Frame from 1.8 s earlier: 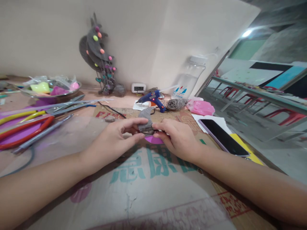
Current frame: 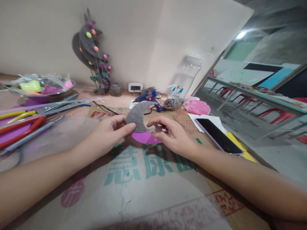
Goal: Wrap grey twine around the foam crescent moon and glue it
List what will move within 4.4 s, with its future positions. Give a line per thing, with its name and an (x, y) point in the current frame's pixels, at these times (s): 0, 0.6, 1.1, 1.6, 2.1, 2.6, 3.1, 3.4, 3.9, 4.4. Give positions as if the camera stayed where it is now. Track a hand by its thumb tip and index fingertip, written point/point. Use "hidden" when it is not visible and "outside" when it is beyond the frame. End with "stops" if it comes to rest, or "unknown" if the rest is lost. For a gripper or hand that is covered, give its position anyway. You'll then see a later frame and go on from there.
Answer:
small thread snips: (157, 128) (150, 129) (149, 131) (149, 132) (149, 132) (149, 132) (149, 132) (151, 130) (149, 131) (151, 129)
left hand: (140, 125)/(142, 124) (134, 122)/(135, 126) (136, 123)/(139, 123) (136, 123)/(140, 124) (135, 122)/(139, 122) (136, 123)/(140, 123) (136, 123)/(140, 124) (136, 123)/(138, 126) (138, 124)/(139, 126) (138, 125)/(137, 127)

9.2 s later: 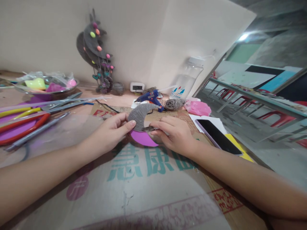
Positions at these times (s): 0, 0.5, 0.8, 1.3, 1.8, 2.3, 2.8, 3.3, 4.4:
purple foam crescent partly wrapped in grey twine: (138, 124) (139, 120) (134, 124) (139, 122) (138, 122) (138, 123) (144, 137) (146, 137) (149, 135)
small thread snips: (151, 129) (158, 132) (154, 142) (156, 139) (156, 140) (156, 139) (161, 132) (162, 134) (164, 131)
left hand: (141, 122)/(139, 123) (141, 125)/(142, 123) (144, 130)/(140, 123) (138, 119)/(138, 124) (139, 121)/(135, 125) (138, 119)/(134, 127) (140, 126)/(138, 140) (143, 133)/(136, 142) (142, 130)/(141, 144)
right hand: (153, 132)/(150, 126) (151, 135)/(151, 133) (152, 142)/(149, 144) (152, 140)/(151, 142) (154, 139)/(151, 142) (153, 139)/(152, 143) (149, 133)/(153, 137) (150, 135)/(157, 139) (152, 130)/(160, 137)

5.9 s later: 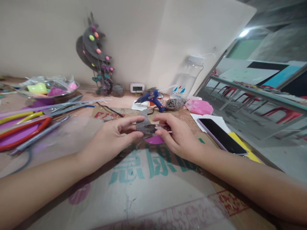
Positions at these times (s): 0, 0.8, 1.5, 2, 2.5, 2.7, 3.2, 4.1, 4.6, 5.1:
right hand: (157, 130)/(154, 121) (155, 132)/(153, 126) (155, 132)/(155, 129) (155, 133)/(154, 127) (153, 134)/(155, 127) (153, 134)/(155, 127) (153, 133)/(154, 128) (153, 135)/(154, 128) (153, 135)/(154, 131) (157, 130)/(156, 130)

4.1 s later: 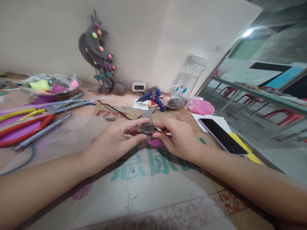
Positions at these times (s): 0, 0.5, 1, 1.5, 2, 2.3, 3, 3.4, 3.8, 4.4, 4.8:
purple foam crescent partly wrapped in grey twine: (148, 128) (148, 128) (147, 125) (145, 129) (147, 128) (146, 129) (146, 129) (145, 129) (144, 133) (148, 141) (153, 142)
small thread snips: (157, 130) (156, 131) (163, 128) (165, 131) (166, 131) (165, 132) (165, 136) (163, 138) (163, 143) (165, 136) (166, 126)
left hand: (147, 135)/(150, 120) (147, 135)/(150, 121) (144, 130)/(146, 116) (143, 123)/(144, 134) (144, 123)/(144, 134) (144, 126)/(145, 136) (146, 133)/(147, 120) (146, 132)/(147, 116) (144, 124)/(143, 136) (145, 130)/(146, 141) (149, 141)/(147, 146)
right hand: (155, 134)/(156, 127) (154, 134)/(155, 130) (158, 129)/(157, 129) (160, 133)/(156, 135) (158, 132)/(157, 134) (158, 133)/(157, 135) (160, 135)/(156, 137) (160, 136)/(157, 137) (159, 137)/(156, 140) (158, 135)/(158, 138) (155, 127)/(164, 136)

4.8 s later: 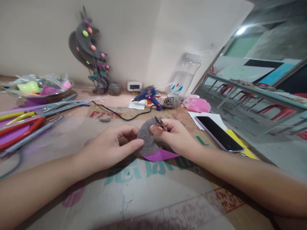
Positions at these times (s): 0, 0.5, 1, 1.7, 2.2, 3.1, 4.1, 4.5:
purple foam crescent partly wrapped in grey twine: (149, 142) (150, 142) (148, 143) (149, 145) (143, 128) (144, 124) (142, 126) (141, 127)
small thread snips: (161, 125) (158, 122) (159, 122) (159, 122) (165, 113) (153, 125) (161, 124) (159, 129)
left hand: (144, 141)/(143, 146) (145, 142)/(144, 147) (144, 139)/(145, 145) (143, 139)/(147, 130) (139, 131)/(142, 116) (139, 134)/(139, 110) (138, 127)/(139, 136) (138, 124)/(131, 139)
right hand: (149, 127)/(160, 136) (150, 127)/(159, 136) (150, 127)/(158, 135) (149, 127)/(157, 134) (168, 116)/(163, 113) (153, 132)/(150, 123) (146, 130)/(157, 143) (144, 133)/(154, 143)

